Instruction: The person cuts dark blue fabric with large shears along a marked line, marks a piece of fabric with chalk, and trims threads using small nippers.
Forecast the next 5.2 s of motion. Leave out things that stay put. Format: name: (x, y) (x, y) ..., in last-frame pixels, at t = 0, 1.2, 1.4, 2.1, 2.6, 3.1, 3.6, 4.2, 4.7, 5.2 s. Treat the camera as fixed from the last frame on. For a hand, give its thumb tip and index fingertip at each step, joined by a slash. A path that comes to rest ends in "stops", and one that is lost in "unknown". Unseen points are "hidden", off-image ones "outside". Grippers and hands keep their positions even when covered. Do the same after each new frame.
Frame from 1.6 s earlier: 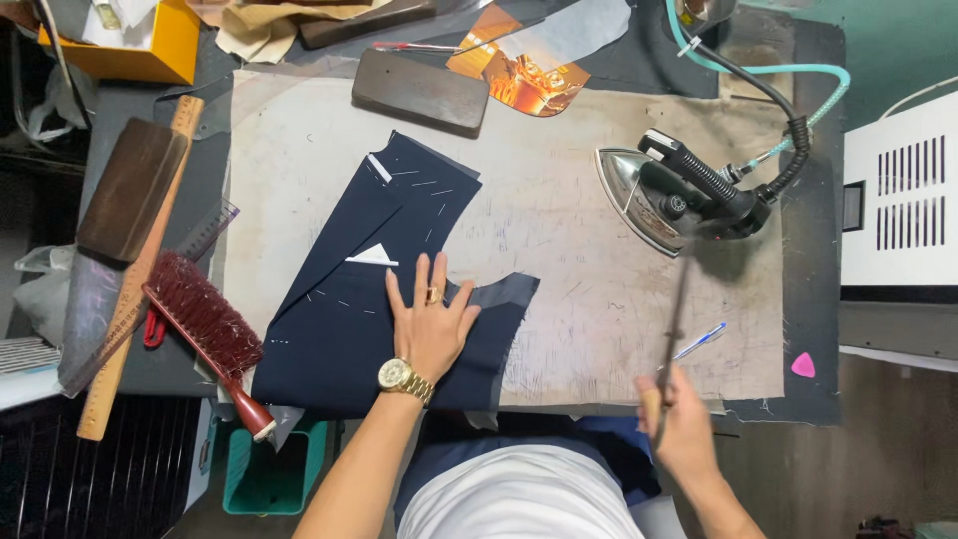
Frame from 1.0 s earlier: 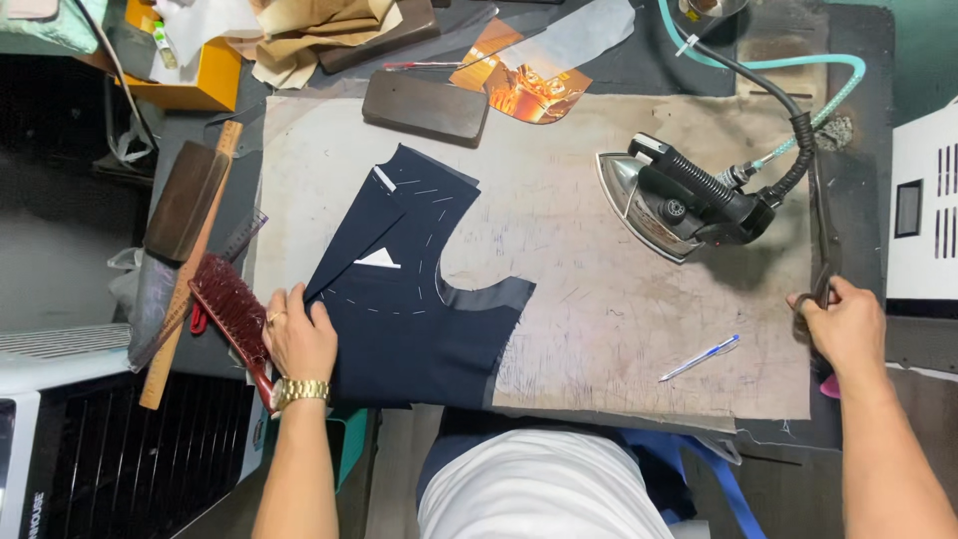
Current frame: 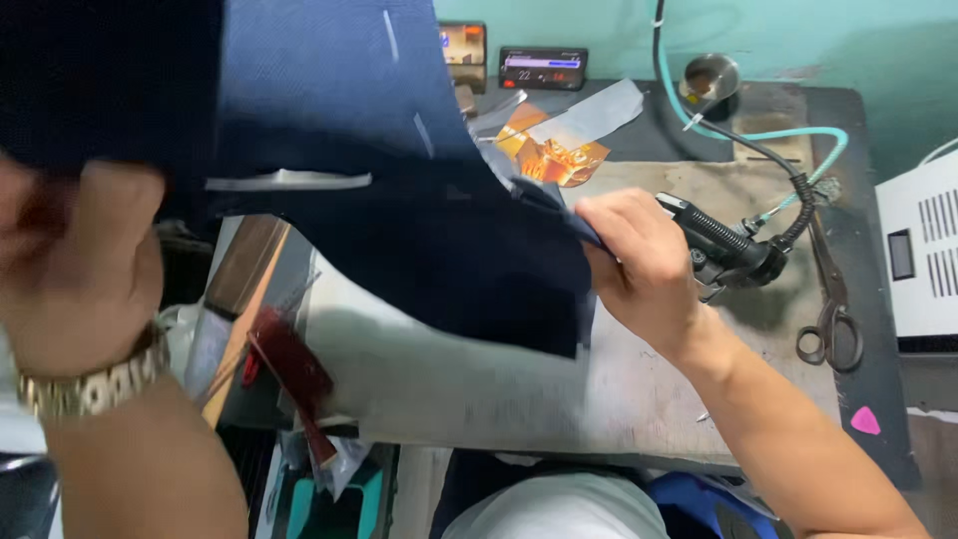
dark blue lined jacket panel: (352, 165) (470, 281) (475, 279) (460, 278) (471, 291) (474, 306) (473, 304) (476, 302) (462, 306) (467, 301)
left hand: (135, 194)/(131, 162) (407, 335)/(398, 334) (476, 337)/(486, 327) (520, 260)/(535, 229) (526, 371)/(534, 351) (532, 397)/(541, 393) (530, 327)/(543, 306) (547, 403)/(559, 384) (449, 382)/(437, 369) (447, 352)/(432, 333)
right hand: (586, 233)/(578, 212) (532, 392)/(538, 377) (528, 414)/(532, 398) (554, 420)/(553, 409) (619, 386)/(625, 371) (614, 390)/(619, 377) (613, 390)/(619, 380) stops

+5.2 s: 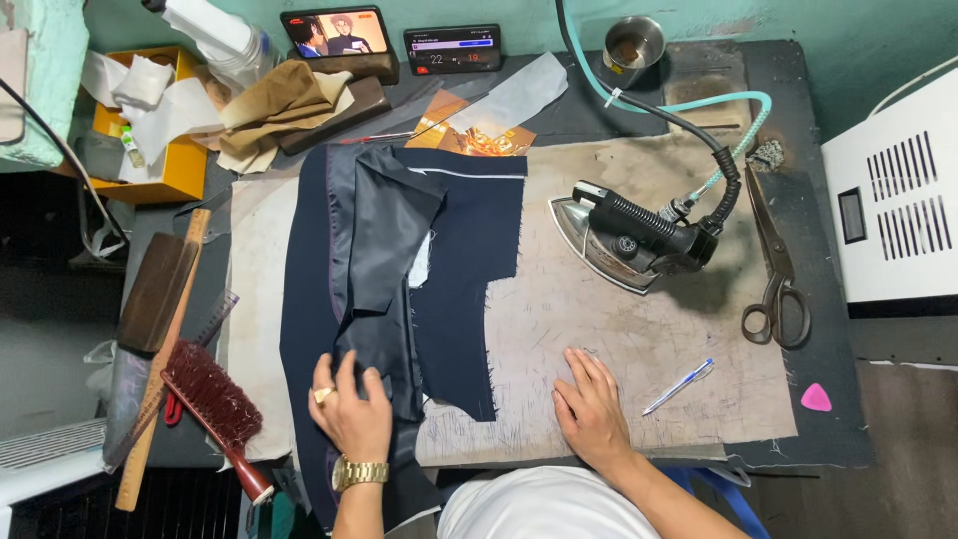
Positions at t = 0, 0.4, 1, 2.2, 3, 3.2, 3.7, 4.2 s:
dark blue lined jacket panel: (389, 314) (388, 321) (350, 336) (339, 312) (399, 387) (404, 427) (402, 432) (313, 346)
left hand: (371, 372)/(354, 353) (314, 384)/(282, 383) (244, 418)/(227, 404) (362, 328)/(366, 318) (503, 506)/(506, 490) (348, 405)/(352, 388) (299, 398)/(305, 399) outside/(271, 528)
right hand: (557, 394)/(555, 387) (556, 390)/(553, 384) (404, 416)/(407, 414) (430, 231)/(447, 238) (429, 264)/(455, 232) (430, 345)/(422, 316) (502, 406)/(513, 418) (466, 226)/(455, 228)

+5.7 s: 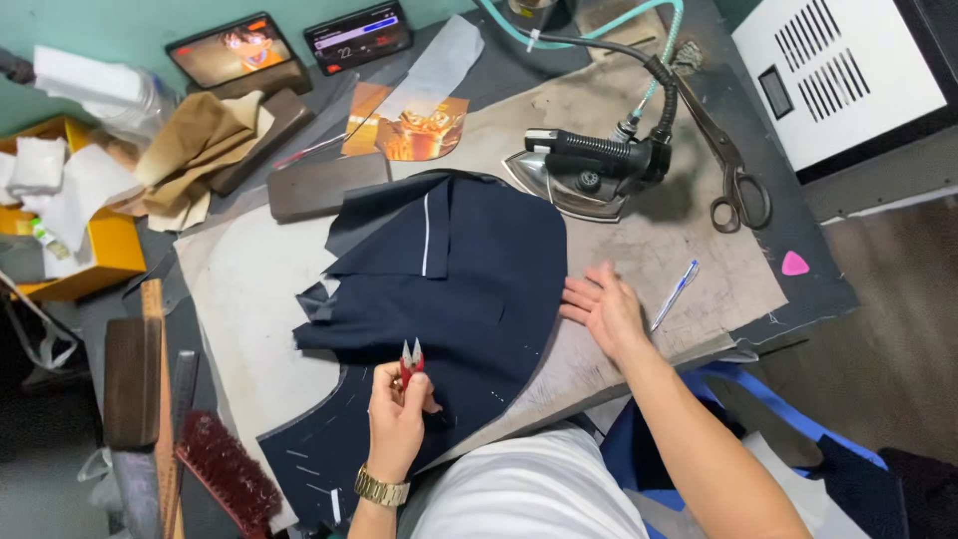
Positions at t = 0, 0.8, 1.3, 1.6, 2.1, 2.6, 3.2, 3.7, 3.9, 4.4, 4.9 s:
dark blue lined jacket panel: (434, 322) (382, 453) (291, 353) (348, 353) (345, 349) (355, 357) (414, 443) (398, 417) (403, 404) (413, 358) (407, 343)
small red thread nippers: (412, 364) (215, 461) (382, 537) (392, 533) (387, 520) (404, 486) (327, 490) (355, 449) (355, 435) (355, 363) (425, 378)
left hand: (420, 375)/(416, 378) (270, 416)/(281, 422) (387, 473)/(370, 459) (412, 492)/(407, 461) (406, 468)/(400, 458) (424, 465)/(446, 449) (373, 470)/(387, 477) (400, 434)/(412, 446) (400, 424)/(412, 439) (378, 394)/(374, 333) (453, 378)/(430, 336)
right hand: (607, 262)/(582, 272) (431, 388)/(443, 369) (443, 301)/(372, 355) (415, 377)/(398, 372) (420, 409)/(404, 349) (429, 396)/(456, 407) (468, 405)/(477, 409) (438, 426)/(434, 415) (438, 409)/(425, 404) (470, 359)/(466, 350) (472, 350)/(470, 329)

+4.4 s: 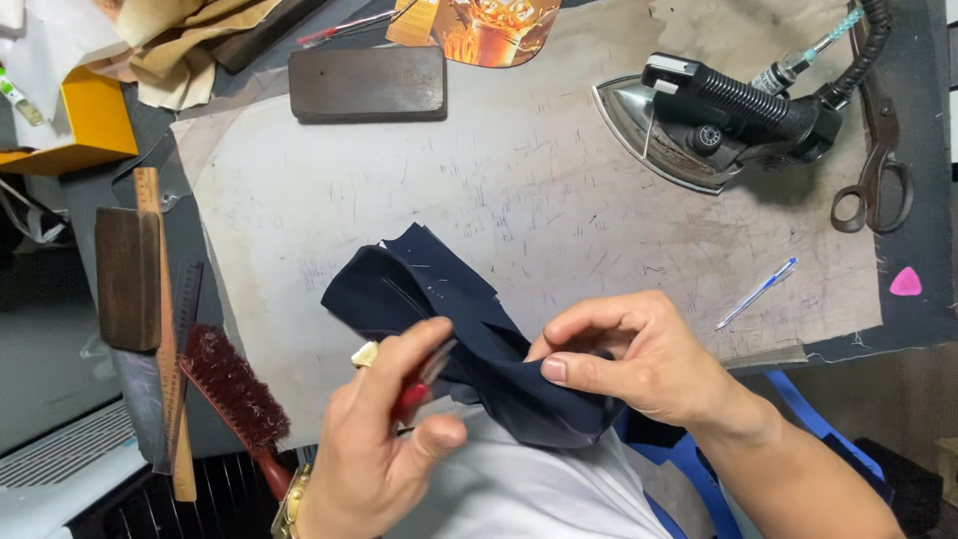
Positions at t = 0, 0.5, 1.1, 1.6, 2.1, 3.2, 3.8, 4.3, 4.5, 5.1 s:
small red thread nippers: (421, 383) (505, 411) (506, 412) (507, 416) (508, 412) (513, 410) (515, 403) stops
left hand: (449, 434)/(438, 326) (536, 406)/(515, 348) (538, 412)/(517, 354) (537, 415)/(517, 354) (536, 411)/(516, 355) (537, 411)/(515, 358) (536, 407)/(518, 357) (535, 405)/(519, 357) (535, 399)/(523, 357) (549, 400)/(531, 348)
right hand: (548, 370)/(543, 354) (558, 366)/(557, 336) (567, 375)/(575, 344) (567, 378)/(579, 348) (564, 380)/(575, 353) (568, 379)/(578, 355) (563, 380)/(576, 360) (563, 382)/(578, 360) (563, 379)/(579, 365) (586, 364)/(591, 319)

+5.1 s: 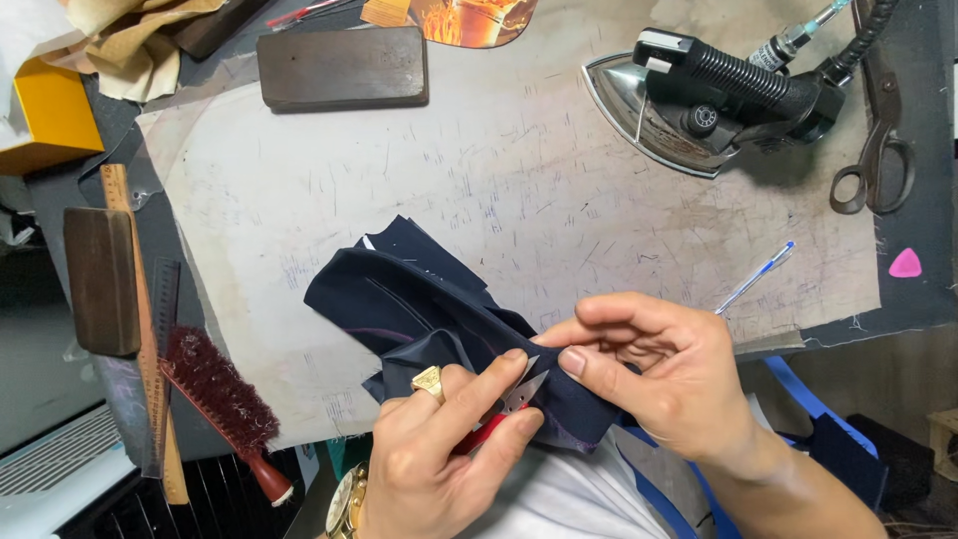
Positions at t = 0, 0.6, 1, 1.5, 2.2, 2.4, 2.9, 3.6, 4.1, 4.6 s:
right hand: (573, 366)/(576, 318) (572, 370)/(576, 324) (570, 376)/(577, 340) (571, 375)/(583, 329) (567, 382)/(586, 345) (567, 382)/(584, 353) (572, 365)/(579, 304) (570, 373)/(577, 324) (581, 361)/(577, 304) (584, 363)/(581, 306)

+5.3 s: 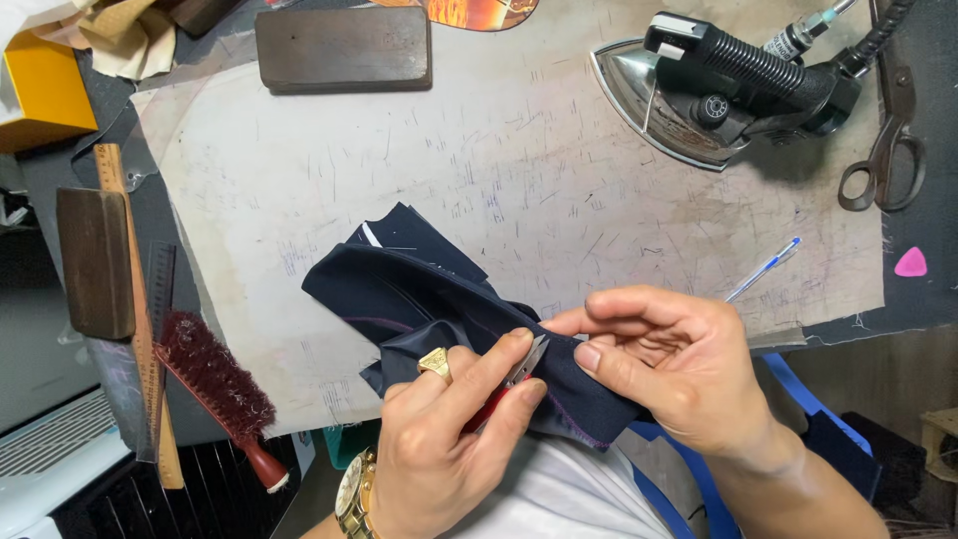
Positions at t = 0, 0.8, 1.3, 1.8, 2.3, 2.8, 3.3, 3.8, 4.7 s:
dark blue lined jacket panel: (461, 322) (461, 323) (460, 323) (459, 322) (459, 319) (458, 320) (458, 322) (457, 322) (447, 304)
small red thread nippers: (507, 383) (501, 383) (500, 382) (499, 376) (511, 390) (509, 393) (509, 396) (512, 390) (461, 337)
left hand: (532, 380)/(517, 333) (531, 381)/(511, 332) (528, 378)/(511, 328) (524, 369)/(508, 326) (538, 390)/(524, 338) (540, 390)/(522, 338) (541, 393)/(525, 339) (537, 385)/(520, 335) (494, 340)/(481, 350)
right hand: (585, 358)/(586, 312) (590, 355)/(579, 297) (591, 357)/(578, 301) (587, 359)/(576, 316) (576, 352)/(587, 305) (578, 357)/(588, 304) (579, 359)/(590, 306) (577, 361)/(586, 313) (562, 368)/(553, 328)

